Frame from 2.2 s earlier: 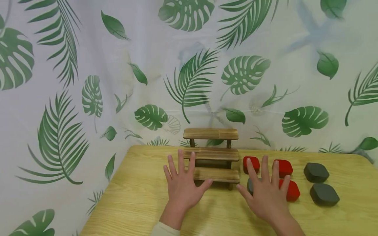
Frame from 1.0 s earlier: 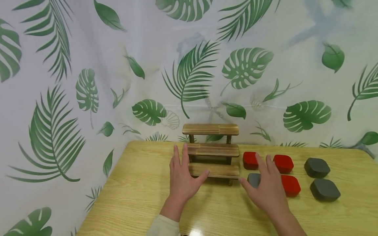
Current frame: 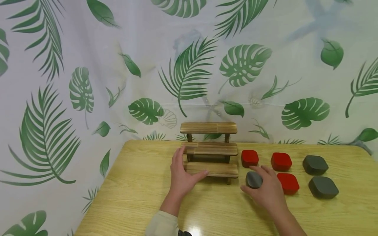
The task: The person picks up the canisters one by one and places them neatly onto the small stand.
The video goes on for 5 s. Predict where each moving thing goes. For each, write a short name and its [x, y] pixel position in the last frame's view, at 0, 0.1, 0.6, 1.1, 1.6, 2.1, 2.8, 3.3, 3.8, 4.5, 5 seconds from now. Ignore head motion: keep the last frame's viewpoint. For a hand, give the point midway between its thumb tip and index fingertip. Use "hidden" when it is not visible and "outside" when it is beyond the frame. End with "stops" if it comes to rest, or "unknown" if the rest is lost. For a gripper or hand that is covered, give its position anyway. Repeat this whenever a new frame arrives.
small dark gray canister: [254, 180] [254, 180] [254, 180] [254, 180] [254, 180] [252, 178] [250, 170] [245, 163] [240, 156] [227, 146] [218, 140]
right hand: [247, 172] [248, 173] [248, 174] [249, 174] [249, 175] [247, 173] [244, 164] [240, 157] [235, 151] [224, 142] [215, 137]

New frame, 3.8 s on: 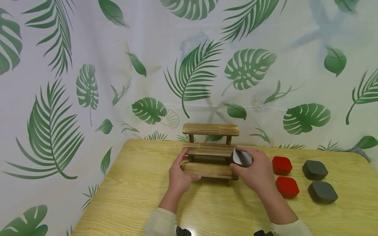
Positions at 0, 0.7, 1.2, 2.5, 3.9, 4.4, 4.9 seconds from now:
small dark gray canister: [242, 158] [231, 147] [222, 141] [211, 134] [203, 126] [201, 125] [200, 124]
right hand: [237, 153] [226, 144] [217, 138] [207, 131] [200, 124] [198, 123] [197, 122]

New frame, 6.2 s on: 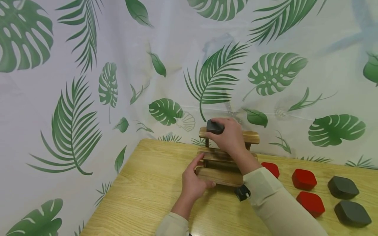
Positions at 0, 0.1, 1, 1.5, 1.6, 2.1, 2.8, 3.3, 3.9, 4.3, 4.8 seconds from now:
right hand: [213, 126] [213, 125] [220, 125] [227, 127] [229, 127] [235, 128] [245, 129] [250, 130] [257, 134] [259, 137] [260, 140]

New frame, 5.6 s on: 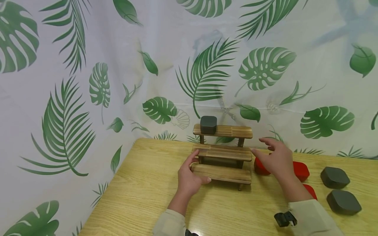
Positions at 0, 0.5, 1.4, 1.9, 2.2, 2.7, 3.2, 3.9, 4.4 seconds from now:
small red canister: [262, 166] [262, 166] [262, 166] [262, 165] [262, 164] [261, 164] [263, 163] [265, 155] [265, 150]
right hand: [256, 142] [257, 146] [257, 152] [256, 155] [256, 158] [256, 160] [257, 158] [259, 150] [260, 145]

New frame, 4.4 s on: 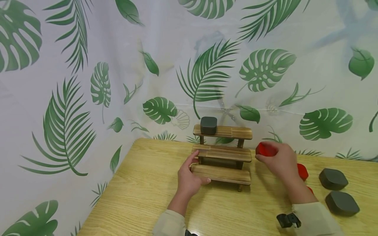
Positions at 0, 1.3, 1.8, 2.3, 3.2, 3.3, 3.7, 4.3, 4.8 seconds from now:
small red canister: [266, 151] [266, 140] [264, 136] [260, 132] [247, 128] [245, 128] [240, 127] stops
right hand: [259, 146] [261, 133] [260, 130] [256, 127] [243, 125] [241, 125] [236, 124] stops

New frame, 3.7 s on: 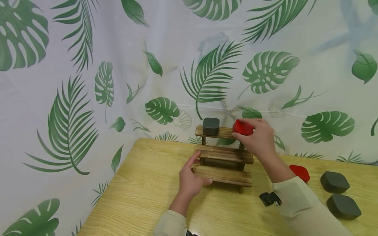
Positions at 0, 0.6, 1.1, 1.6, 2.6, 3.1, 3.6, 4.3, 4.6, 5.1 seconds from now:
right hand: [239, 126] [236, 126] [236, 126] [242, 127] [248, 128] [256, 133] [261, 138] [270, 145] [274, 148] [281, 152]

